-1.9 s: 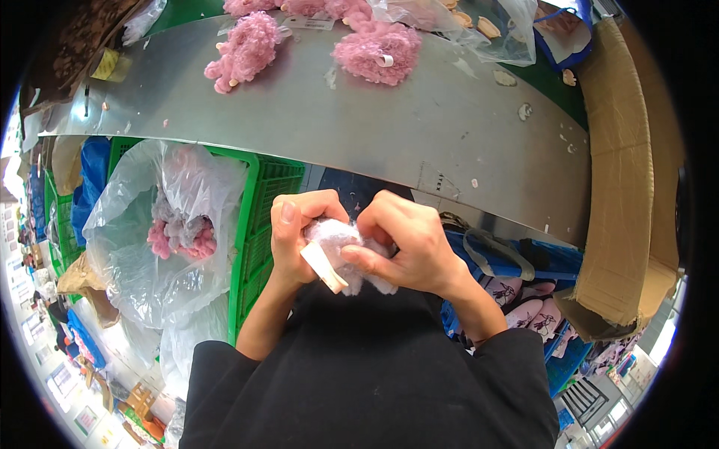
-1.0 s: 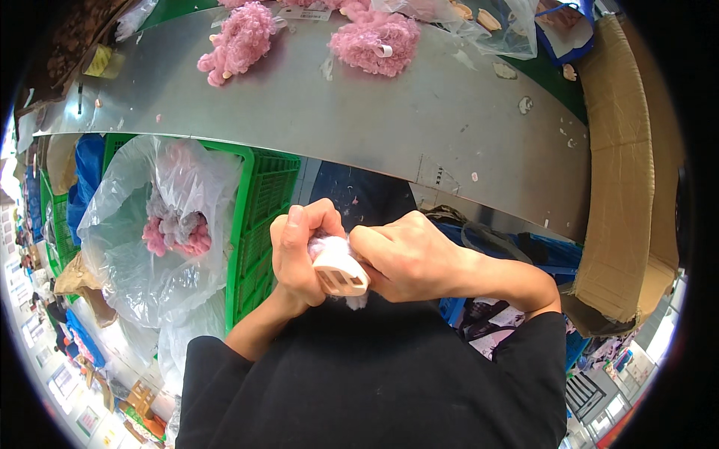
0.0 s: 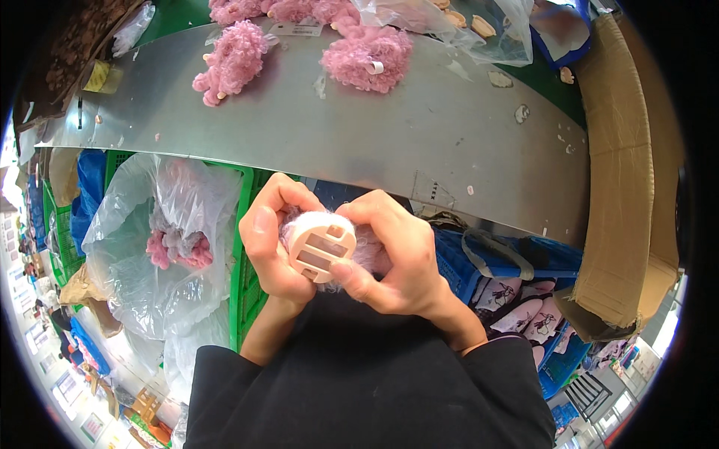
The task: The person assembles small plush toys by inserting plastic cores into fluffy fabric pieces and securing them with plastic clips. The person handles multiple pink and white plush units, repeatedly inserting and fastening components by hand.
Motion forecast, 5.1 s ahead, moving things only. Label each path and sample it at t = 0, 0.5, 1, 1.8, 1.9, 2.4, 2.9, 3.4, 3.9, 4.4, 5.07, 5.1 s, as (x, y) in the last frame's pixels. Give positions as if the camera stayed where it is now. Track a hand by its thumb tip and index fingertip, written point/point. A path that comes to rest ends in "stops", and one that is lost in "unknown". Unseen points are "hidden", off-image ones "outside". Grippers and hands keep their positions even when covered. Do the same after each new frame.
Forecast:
fluffy lavender plush toy: (362, 249) (378, 254) (360, 264) (341, 258) (344, 260) (357, 276) (381, 259) (367, 276) (371, 295) (360, 304) (380, 301) (382, 296)
round slotted plastic clip: (322, 248) (346, 233) (358, 222) (312, 258) (316, 258) (333, 267) (357, 240) (357, 247) (353, 270) (349, 270) (360, 273) (357, 271)
left hand: (255, 210)/(308, 214) (341, 254)/(306, 176) (350, 267)/(333, 169) (264, 199)/(309, 230) (261, 192)/(308, 239) (297, 188)/(323, 253) (344, 225)/(342, 213) (350, 231)/(329, 203) (355, 234)/(345, 205) (365, 249)/(362, 213) (369, 261)/(363, 221) (362, 260)/(356, 219)
right hand: (328, 268)/(342, 219) (344, 267)/(350, 217) (366, 252)/(361, 188) (322, 265)/(333, 223) (315, 271)/(333, 234) (331, 274)/(349, 253) (348, 249)/(365, 232) (355, 252)/(362, 244) (359, 247)/(367, 246) (363, 266)/(365, 262) (392, 244)/(384, 251) (390, 249)/(380, 247)

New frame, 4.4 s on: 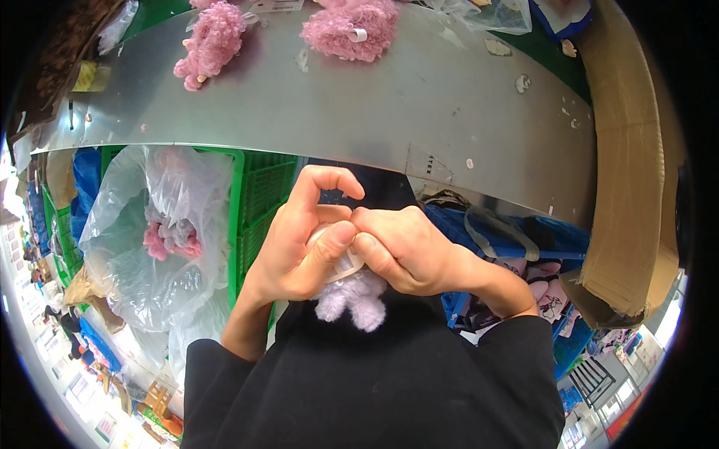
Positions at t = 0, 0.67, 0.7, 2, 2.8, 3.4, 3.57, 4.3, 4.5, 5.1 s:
fluffy lavender plush toy: (351, 290) (373, 287) (375, 281) (348, 209) (358, 210) (324, 184) (322, 167) (318, 145) (336, 148) (150, 243)
round slotted plastic clip: (338, 253) (348, 256) (344, 254) (323, 225) (348, 237) hidden hidden hidden hidden hidden
left hand: (354, 230)/(350, 191) (358, 243)/(350, 199) (349, 242)/(342, 197) (287, 188)/(317, 164) (358, 191)/(331, 175) (315, 164)/(294, 137) (302, 152)/(277, 123) (289, 152)/(279, 112) (318, 161)/(295, 118) (125, 267)/(123, 256)
right hand: (353, 248)/(357, 243) (385, 224)/(376, 231) (383, 229)/(372, 227) (341, 244)/(353, 187) (360, 222)/(380, 208) (328, 217)/(347, 187) (329, 201)/(350, 140) (367, 177)/(355, 127) (355, 136)/(377, 90) (411, 93)/(393, 92)

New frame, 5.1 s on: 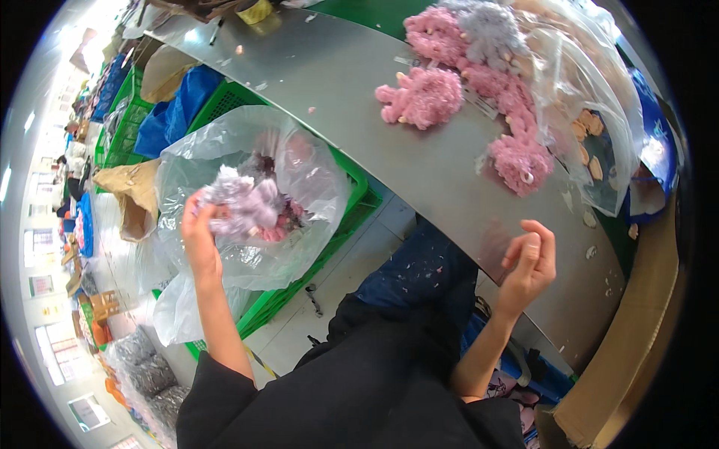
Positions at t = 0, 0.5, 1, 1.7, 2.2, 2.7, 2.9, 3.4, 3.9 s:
fluffy lavender plush toy: (242, 202) (265, 204) stops
fluffy lavender plush toy: (489, 33) (489, 33) (489, 28) (483, 78) (452, 242) (451, 247) (449, 246) (486, 229) (451, 244)
peach plastic doll face core: hidden hidden hidden hidden (592, 213) (479, 279) (494, 280) (498, 284) (520, 278)
left hand: (204, 205)/(205, 194) (336, 110)/(346, 114) (496, 39)/(486, 36) (474, 42)/(494, 30) (439, 212)/(457, 194) (450, 247)/(458, 222) (448, 241)/(452, 210) (463, 294)/(473, 244) (462, 251)/(463, 227)
right hand: (534, 234)/(522, 225) (560, 282)/(557, 277) (559, 292)/(555, 290) (593, 163)/(596, 153) (602, 193)/(596, 213) (456, 266)/(465, 257) (473, 257)/(474, 265) (481, 257)/(483, 265) (517, 283)/(539, 243)

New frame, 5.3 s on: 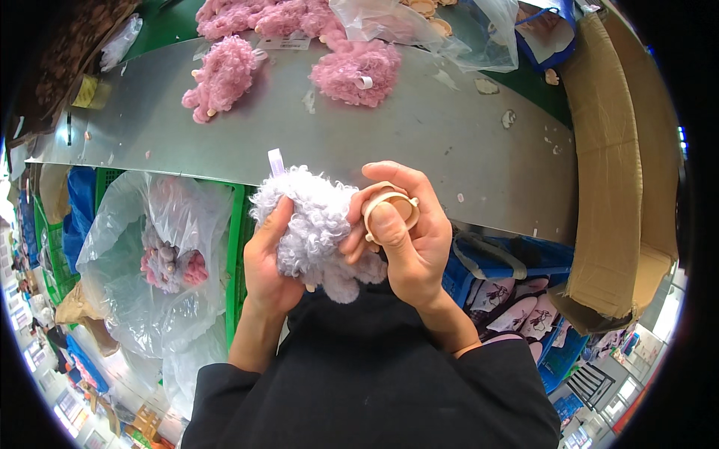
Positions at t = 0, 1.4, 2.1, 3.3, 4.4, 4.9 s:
fluffy lavender plush toy: (312, 227) (311, 223) (311, 221) (326, 209) (345, 217) (364, 240)
peach plastic doll face core: (390, 214) (364, 209) (357, 217) (377, 224) (396, 215) hidden
left hand: (268, 200)/(309, 186) (289, 212)/(311, 198) (301, 208)/(326, 200) (335, 224)/(327, 198) (366, 232)/(347, 212) (366, 265)/(354, 231)
right hand: (384, 206)/(366, 174) (347, 194)/(362, 175) (327, 230)/(338, 188) (353, 244)/(360, 195) (350, 217)/(381, 187) (402, 271)/(377, 221)

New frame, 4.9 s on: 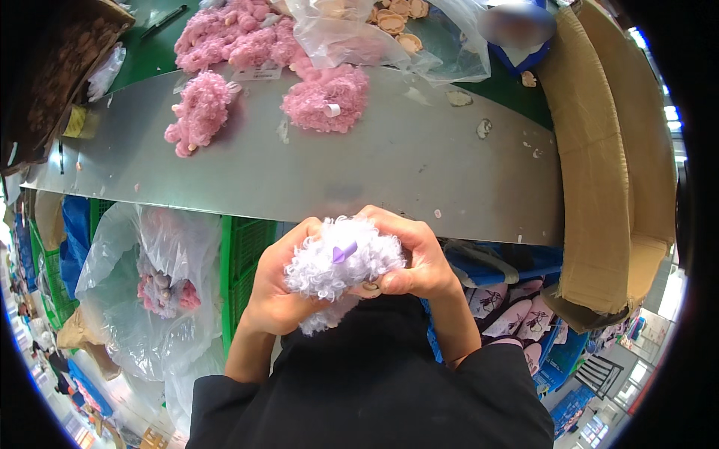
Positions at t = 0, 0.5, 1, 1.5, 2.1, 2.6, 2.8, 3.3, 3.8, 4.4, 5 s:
fluffy lavender plush toy: (340, 264) (352, 254) (324, 244) (333, 244) (348, 248) (334, 246) (304, 248) (297, 241) (343, 271) (313, 311) (305, 302)
round slotted plastic clip: hidden hidden hidden hidden hidden hidden hidden hidden (361, 241) (316, 283) (304, 281)
left hand: (343, 288)/(330, 256) (342, 258)/(331, 243) (331, 233)/(297, 256) (321, 277)/(307, 219) (362, 268)/(346, 236) (315, 260)/(316, 233) (274, 262)/(280, 231) (288, 256)/(274, 211) (322, 255)/(333, 240) (299, 285)/(312, 278) (306, 310)/(294, 257)
right hand: (378, 291)/(353, 244) (354, 262)/(366, 243) (345, 264)/(354, 244) (321, 269)/(335, 225) (351, 273)/(356, 233) (471, 118)/(467, 103) (487, 56)/(485, 40) (489, 56)/(495, 59) (367, 240)/(334, 203) (328, 314)/(285, 261) (325, 298)/(313, 243)

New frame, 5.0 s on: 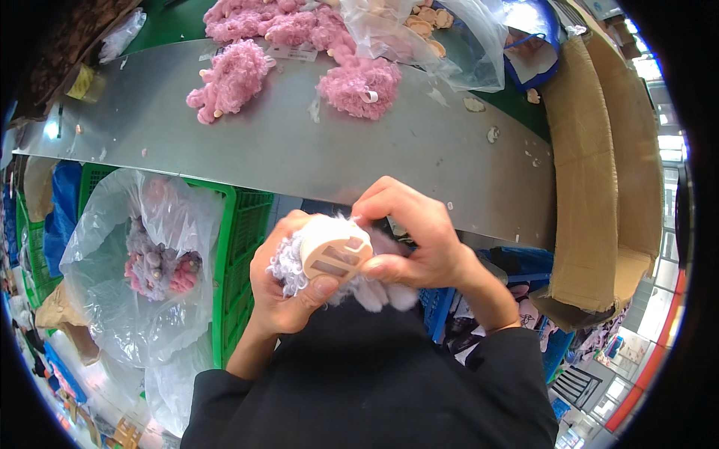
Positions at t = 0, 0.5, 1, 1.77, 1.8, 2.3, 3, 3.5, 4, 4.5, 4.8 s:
fluffy lavender plush toy: (337, 275) (320, 266) (339, 293) (356, 285) (355, 285) (350, 269) (345, 268) (322, 254) (307, 237) (287, 269) (281, 277)
round slotted plastic clip: (337, 254) (311, 291) (327, 306) (343, 256) (341, 255) (320, 259) (322, 256) (320, 261) (334, 260) (326, 267) (313, 284)
left hand: (341, 282)/(326, 230) (272, 229)/(304, 265) (281, 220)/(307, 260) (303, 224)/(335, 226) (297, 220)/(332, 224) (265, 205)/(298, 254) (264, 205)/(292, 255) (257, 211)/(284, 260) (245, 203)/(279, 248) (243, 232)/(283, 262) (231, 247)/(279, 273)
right hand: (355, 273)/(351, 214) (325, 291)/(329, 270) (325, 306)/(339, 293) (349, 255)/(357, 239) (349, 254)/(354, 241) (310, 288)/(329, 222) (306, 286)/(337, 227) (302, 286)/(326, 231) (312, 280)/(351, 229) (327, 309)/(320, 223) (300, 325)/(328, 255)

